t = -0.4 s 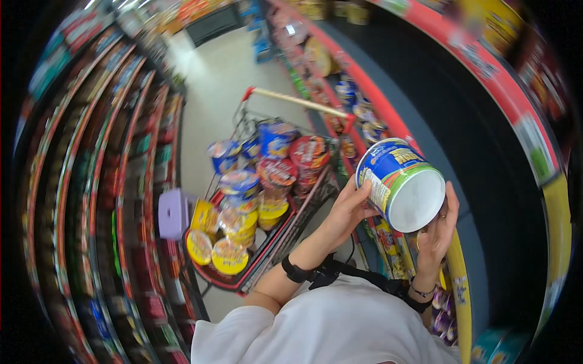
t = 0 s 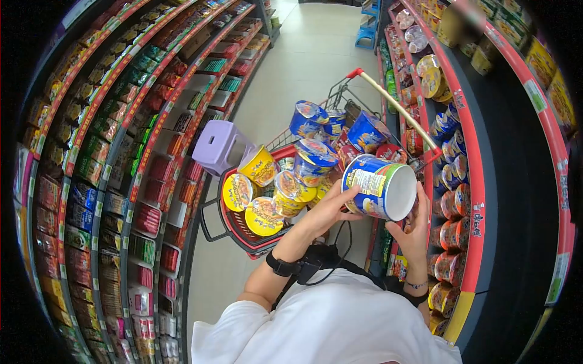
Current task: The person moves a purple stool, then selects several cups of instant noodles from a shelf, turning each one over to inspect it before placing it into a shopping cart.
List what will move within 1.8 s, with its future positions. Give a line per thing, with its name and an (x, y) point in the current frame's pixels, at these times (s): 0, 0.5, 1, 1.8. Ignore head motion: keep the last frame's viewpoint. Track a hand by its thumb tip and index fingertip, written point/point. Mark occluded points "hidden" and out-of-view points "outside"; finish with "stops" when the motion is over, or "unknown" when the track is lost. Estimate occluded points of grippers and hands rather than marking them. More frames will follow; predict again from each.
blue instant noodle cup with white bottom: (379, 187) (359, 153) (355, 139) (389, 181)
left hand: (356, 183)/(360, 177) (344, 171)/(341, 165) (343, 161)/(338, 155) (429, 237)/(431, 229)
right hand: (386, 223)/(419, 184) (367, 170)/(391, 152) (363, 162)/(385, 149) (433, 250)/(444, 242)

